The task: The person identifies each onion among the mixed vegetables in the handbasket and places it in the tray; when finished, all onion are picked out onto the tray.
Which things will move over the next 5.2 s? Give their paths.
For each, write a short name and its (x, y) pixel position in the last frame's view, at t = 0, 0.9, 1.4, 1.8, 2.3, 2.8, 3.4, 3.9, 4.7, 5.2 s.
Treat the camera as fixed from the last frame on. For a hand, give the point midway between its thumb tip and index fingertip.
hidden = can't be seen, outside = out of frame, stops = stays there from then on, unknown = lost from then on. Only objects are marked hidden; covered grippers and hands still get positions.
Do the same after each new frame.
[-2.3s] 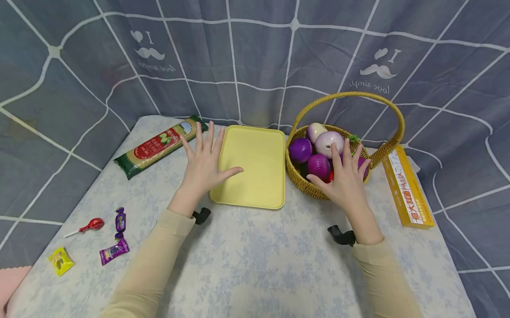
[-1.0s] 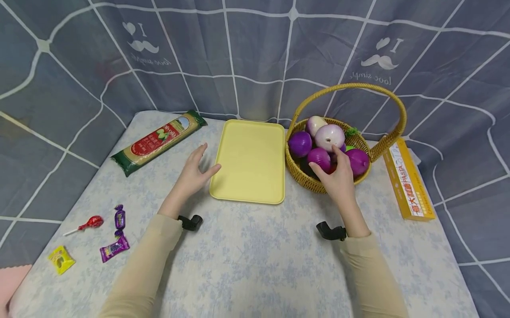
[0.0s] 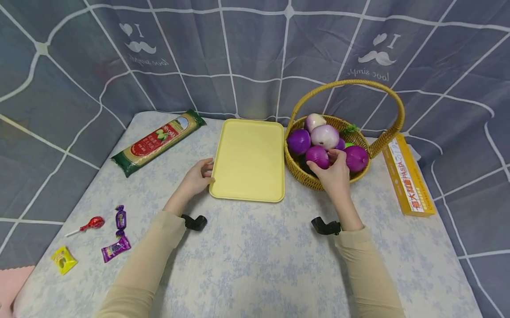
yellow plastic tray: (249, 161) (244, 169) stops
small magenta onion: (316, 157) (316, 159) (291, 155) (253, 153) (239, 148) (236, 145) stops
pale lilac onion: (325, 137) (325, 137) (325, 137) (325, 137) (325, 137) (325, 137) (325, 137) (325, 137) (325, 137) (333, 150)
left hand: (210, 168) (205, 179) stops
right hand: (318, 157) (318, 158) (291, 152) (251, 150) (236, 147) (233, 145) (238, 141) (264, 142) (331, 138) (325, 139)

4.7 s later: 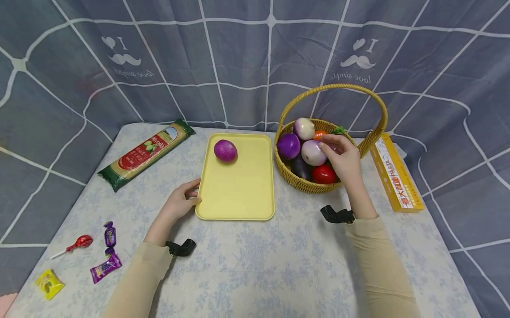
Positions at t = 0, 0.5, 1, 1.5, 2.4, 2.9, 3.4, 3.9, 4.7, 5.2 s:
pale lilac onion: (313, 153) (314, 153) (312, 151) (314, 150) (268, 151) (236, 166) (227, 172) stops
right hand: (319, 140) (313, 142) (308, 146) (312, 145) (267, 144) (233, 160) (225, 167) (227, 166) (238, 160) (268, 159)

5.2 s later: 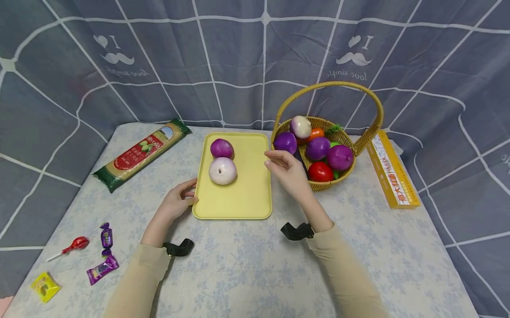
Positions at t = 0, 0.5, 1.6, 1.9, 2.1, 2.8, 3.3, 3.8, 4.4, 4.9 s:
large magenta onion: (340, 158) (340, 158) (340, 158) (339, 158) (340, 157) (306, 163) (259, 183) (232, 196) (209, 202) (209, 202)
right hand: (264, 158) (312, 154) (338, 153) (338, 154) (338, 154) (307, 160) (259, 181) (230, 194) (224, 195) (231, 192)

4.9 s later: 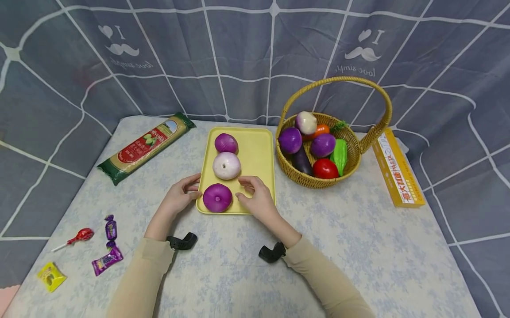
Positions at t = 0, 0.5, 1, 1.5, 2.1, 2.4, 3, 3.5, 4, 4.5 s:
dark purple onion: (290, 140) (290, 140) (290, 140) (290, 140) (290, 139) (290, 140) (292, 140) (291, 138) (257, 145) (250, 147)
left hand: (197, 183) (198, 181) (200, 175) stops
right hand: (235, 188) (253, 175) (284, 154) (297, 136) (292, 138) (292, 137) (294, 137) (294, 137) (261, 143) (253, 144)

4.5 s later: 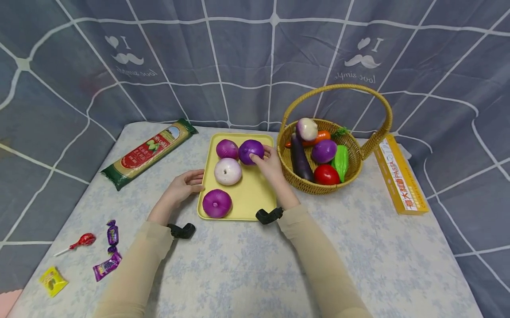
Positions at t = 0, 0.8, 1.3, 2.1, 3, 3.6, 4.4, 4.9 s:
violet onion: (324, 151) (324, 151) (324, 151) (324, 151) (323, 151) (321, 150) (319, 149) (308, 150)
right hand: (254, 150) (258, 152) (260, 161) (315, 149) (326, 143) (321, 146) (320, 146) (313, 146)

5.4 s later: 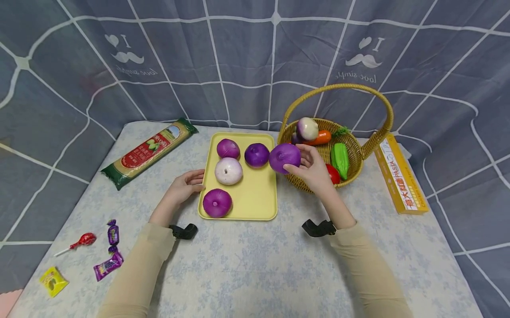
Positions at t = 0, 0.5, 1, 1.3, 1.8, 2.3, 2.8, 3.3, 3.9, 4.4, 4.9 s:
violet onion: (284, 158) (266, 170) (258, 181) (259, 178) (258, 177) stops
right hand: (289, 156) (269, 167) (260, 177) (261, 175) (261, 173) (262, 173) (280, 156) (311, 124) stops

